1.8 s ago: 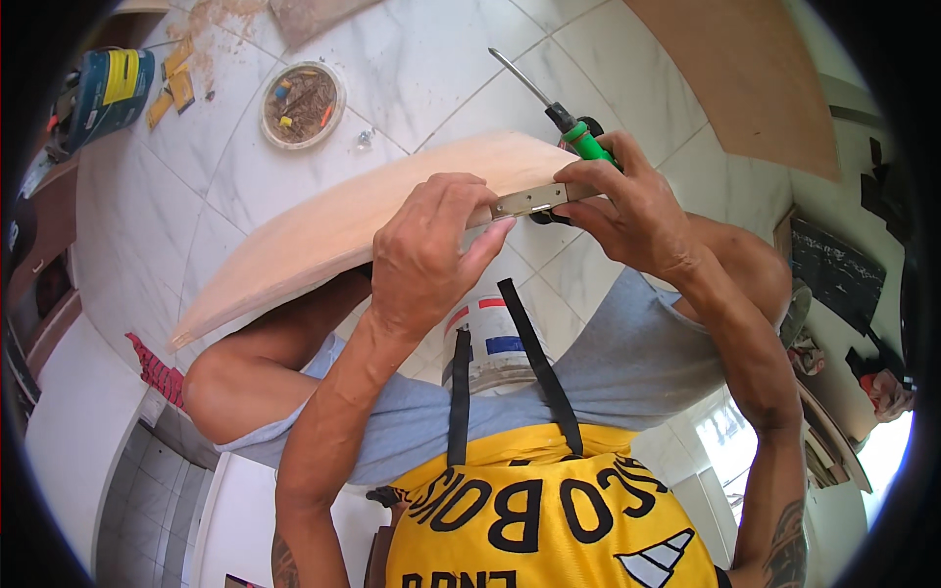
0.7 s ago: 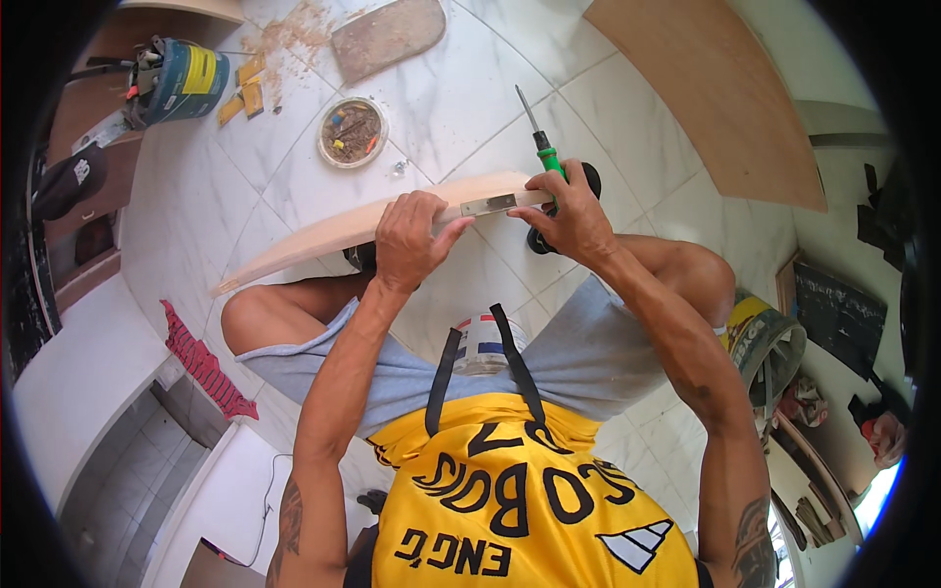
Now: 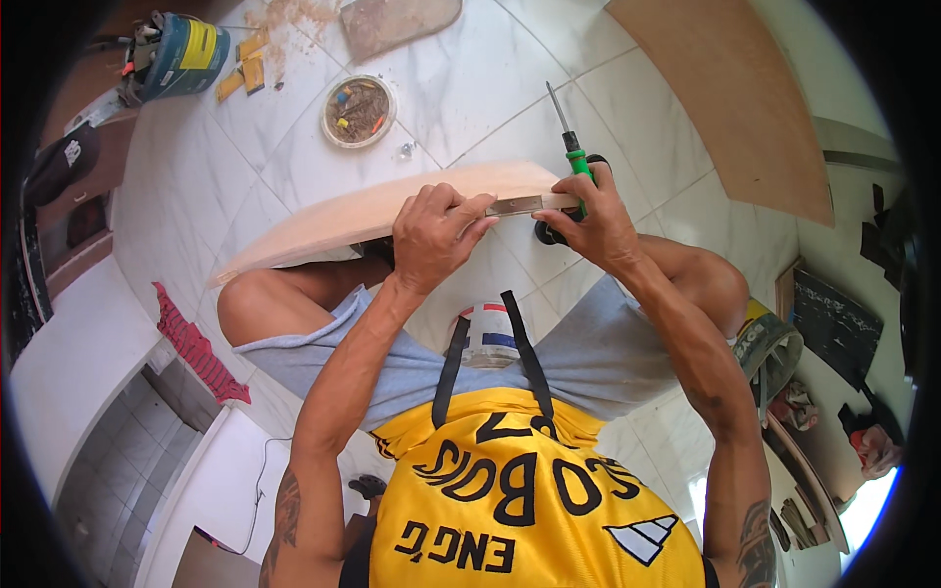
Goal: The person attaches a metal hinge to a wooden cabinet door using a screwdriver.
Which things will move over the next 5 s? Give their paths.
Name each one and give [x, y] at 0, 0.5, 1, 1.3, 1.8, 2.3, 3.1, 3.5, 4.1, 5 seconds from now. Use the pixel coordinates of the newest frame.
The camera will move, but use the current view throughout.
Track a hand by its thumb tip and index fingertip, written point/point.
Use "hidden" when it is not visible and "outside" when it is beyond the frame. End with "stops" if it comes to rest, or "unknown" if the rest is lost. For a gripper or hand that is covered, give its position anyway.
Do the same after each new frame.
light plywood cabinet door: [375, 213] [382, 209] [370, 198] [354, 202] [409, 188] [490, 165] [462, 166] [465, 168] [445, 180] [466, 164]
green-handled screwdriver: [570, 143] [570, 133] [562, 91] [472, 104] [578, 85] [643, 85] [465, 98] [476, 96] [491, 119] [481, 103]
metal butt hinge: [515, 206] [521, 177] [527, 149] hidden hidden hidden [677, 138] [683, 140] [655, 152] [685, 152]
metal butt hinge: hidden hidden [460, 223] [460, 223] [460, 223] [460, 223] [460, 223] [460, 223] [466, 221] [474, 236]
left hand: [489, 224]/[481, 191] [525, 205]/[537, 182] [262, 226]/[263, 208] [226, 248]/[225, 231] [241, 237]/[242, 228] [303, 212]/[299, 209] [295, 216]/[291, 208] [416, 252]/[407, 245] [463, 233]/[453, 218] [455, 247]/[455, 244]
right hand: [540, 217]/[558, 186] [547, 207]/[559, 179] [552, 165]/[556, 134] [501, 163]/[496, 136] [576, 153]/[580, 130] [653, 140]/[648, 122] [482, 162]/[492, 133] [489, 158]/[499, 135] [508, 185]/[514, 164] [502, 162]/[503, 140]

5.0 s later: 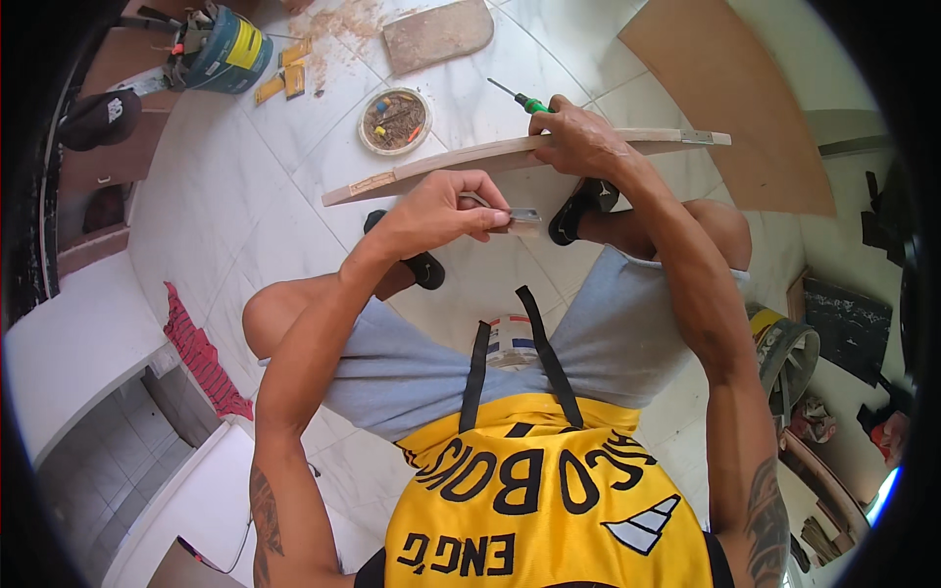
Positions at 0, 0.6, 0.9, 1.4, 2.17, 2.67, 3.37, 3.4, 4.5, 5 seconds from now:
light plywood cabinet door: [507, 154] [512, 164] [505, 166] [571, 150] [544, 149] [547, 148] stops
green-handled screwdriver: [522, 100] [507, 117] [501, 121] [464, 100] [427, 85] [419, 83] [415, 87] [415, 87] [414, 87] [409, 94]
metal butt hinge: [515, 219] [432, 60] [424, 57] [404, 151] [411, 135] [409, 136] [408, 135] [410, 135] [418, 137] [412, 143]
left hand: [501, 219]/[500, 219] [415, 62]/[417, 53] [416, 68]/[413, 50] [388, 156]/[393, 143] [403, 151]/[404, 136] [391, 138]/[391, 127] [401, 147]/[394, 129] [402, 148]/[396, 130] [396, 153]/[393, 136] [388, 156]/[384, 147]
right hand: [540, 153]/[540, 134] [527, 173]/[529, 150] [523, 178]/[523, 156] [478, 167]/[471, 134] [434, 145]/[430, 125] [425, 141]/[424, 119] [429, 147]/[424, 125] [429, 148]/[424, 125] [428, 150]/[426, 127] [431, 153]/[423, 133]

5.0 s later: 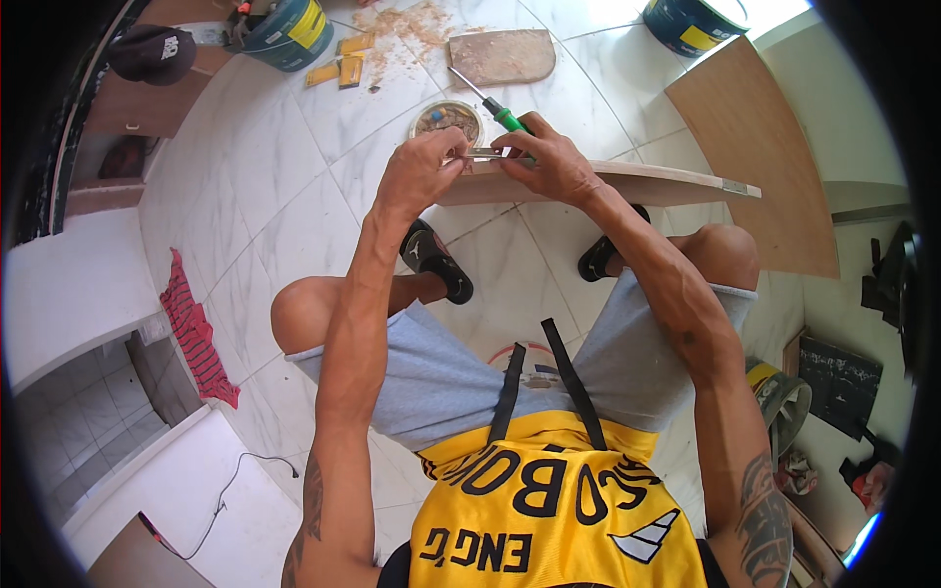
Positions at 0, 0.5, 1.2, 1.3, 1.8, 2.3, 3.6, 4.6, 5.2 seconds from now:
light plywood cabinet door: [615, 181] [603, 181] [596, 183] [594, 182] [586, 180] [578, 178] [579, 182] [576, 181] [525, 159]
green-handled screwdriver: [493, 106] [479, 121] [467, 132] [468, 129] [470, 133] [469, 139] [466, 146] [462, 149] [468, 164]
metal butt hinge: [482, 153] [459, 173] [459, 179] [458, 179] [459, 182] [458, 190] [455, 195] [452, 197] [451, 208]
left hand: [462, 159]/[460, 149] [440, 188]/[443, 178] [431, 200]/[441, 186] [428, 200]/[442, 188] [440, 190]/[447, 156] [442, 199]/[441, 181] [443, 205]/[442, 190] [409, 188]/[411, 182] [441, 157]/[442, 155]
right hand: [502, 166]/[497, 145] [496, 173]/[487, 156] [487, 182]/[482, 168] [486, 181]/[483, 167] [485, 190]/[484, 173] [486, 197]/[481, 177] [483, 203]/[480, 184] [480, 206]/[479, 187] [483, 218]/[479, 193]

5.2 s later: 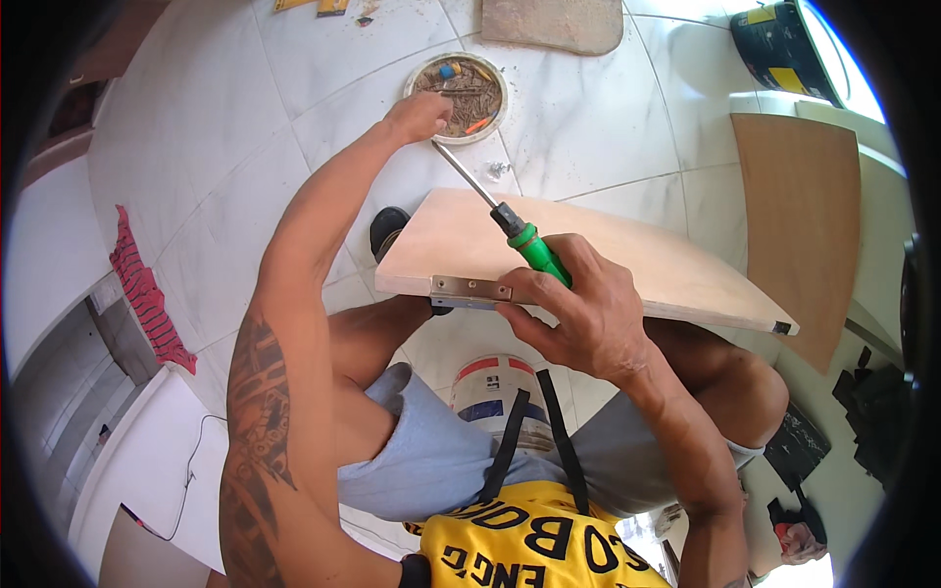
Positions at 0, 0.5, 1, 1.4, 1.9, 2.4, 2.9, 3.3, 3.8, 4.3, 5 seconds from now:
light plywood cabinet door: [595, 243] [575, 231] [593, 235] [596, 235] [602, 236] [605, 238] [657, 279] [664, 283] [654, 282] stops
green-handled screwdriver: [507, 220] [505, 227] [486, 227] [483, 220] [480, 220] [474, 218] [507, 183] [515, 169] [505, 172] [502, 171] [510, 174]
metal butt hinge: [470, 291] [468, 292] [461, 291] [460, 286] [460, 285] [454, 287] [474, 264] [481, 249] [472, 254] [471, 248] [474, 247]
small silver screw: hidden hidden hidden hidden hidden [509, 159] [331, 134] hidden hidden hidden [404, 212]
left hand: [444, 127]/[446, 124] [500, 176]/[513, 164] [497, 166]/[500, 160] [499, 160]/[507, 160] [499, 160]/[508, 162] [506, 157]/[511, 150] [327, 138]/[329, 129] [444, 330]/[450, 328] [495, 256]/[502, 254] [494, 275]/[498, 271] [409, 234]/[403, 185]
right hand: [513, 312]/[519, 285] [512, 311]/[517, 280] [512, 313]/[519, 285] [515, 312]/[523, 285] [516, 315]/[527, 292] [507, 315]/[514, 289] [516, 282]/[526, 257] [516, 263]/[520, 233] [509, 270]/[516, 237] [509, 263]/[511, 232] [514, 267]/[518, 239]

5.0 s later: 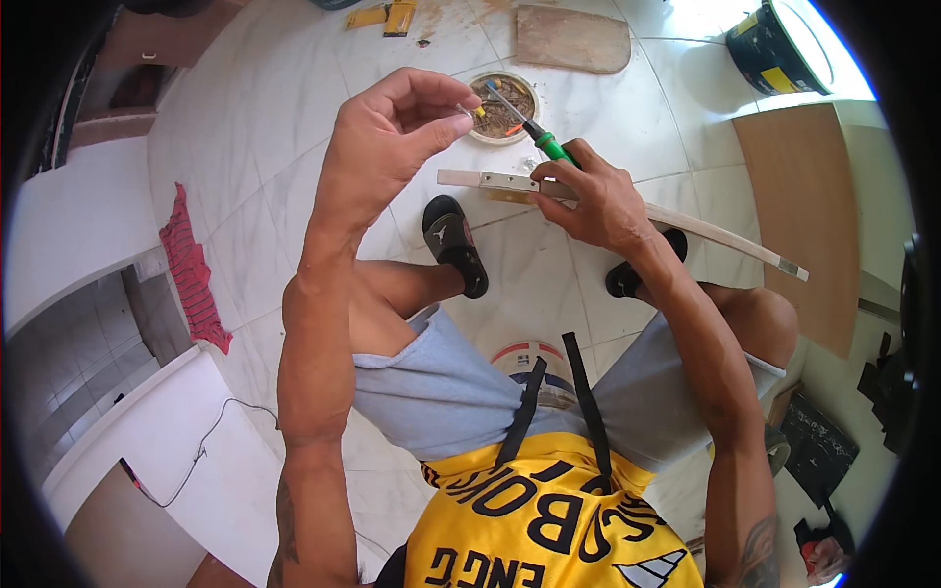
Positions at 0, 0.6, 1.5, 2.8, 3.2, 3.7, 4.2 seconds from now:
small silver screw: [466, 110] [458, 138] hidden hidden hidden [514, 178] [515, 180]
left hand: [469, 120]/[466, 98] [456, 142]/[455, 133] [504, 184]/[507, 180] [489, 182]/[514, 175] [492, 182]/[511, 175] [502, 178]/[524, 156] [498, 181]/[534, 143]

